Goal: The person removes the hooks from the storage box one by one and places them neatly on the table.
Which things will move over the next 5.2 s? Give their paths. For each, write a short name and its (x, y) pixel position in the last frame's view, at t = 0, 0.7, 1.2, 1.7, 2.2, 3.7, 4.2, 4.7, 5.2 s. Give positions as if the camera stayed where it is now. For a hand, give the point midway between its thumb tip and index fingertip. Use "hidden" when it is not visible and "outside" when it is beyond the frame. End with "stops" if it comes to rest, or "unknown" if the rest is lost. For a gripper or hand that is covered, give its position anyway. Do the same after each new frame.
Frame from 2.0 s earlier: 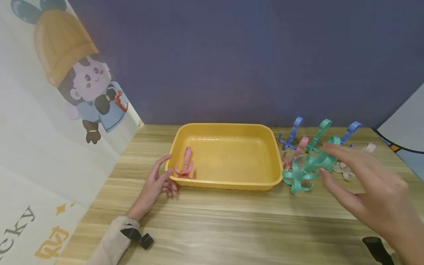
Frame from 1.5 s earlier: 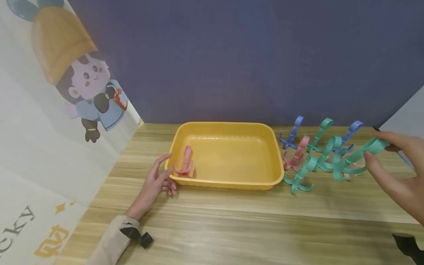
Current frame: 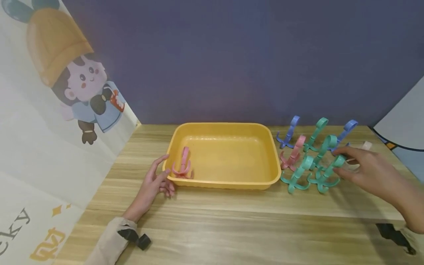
pink plastic hook: (184, 163) (184, 163) (184, 163) (184, 163) (184, 163) (186, 163) (190, 162) (194, 158) (203, 161)
right hand: (336, 162) (339, 158) (318, 158) (275, 161) (234, 152) (192, 157) (193, 148) (191, 146) (204, 151)

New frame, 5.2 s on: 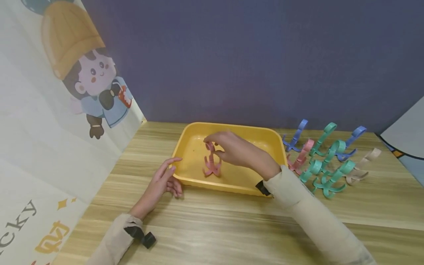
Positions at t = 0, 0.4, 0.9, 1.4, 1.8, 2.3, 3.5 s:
pink plastic hook: (211, 160) (211, 164) (207, 165) (201, 165) (202, 166) (207, 159) (248, 151)
right hand: (212, 151) (209, 156) (207, 156) (204, 155) (203, 157) (211, 149) (256, 139)

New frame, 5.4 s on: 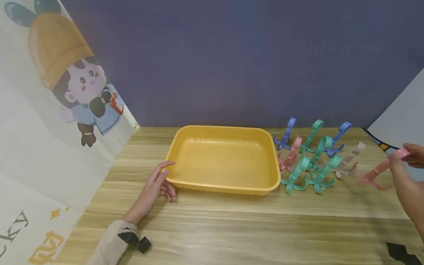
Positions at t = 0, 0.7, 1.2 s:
pink plastic hook: (380, 169) (361, 182) hidden
right hand: (408, 146) (386, 168) unknown

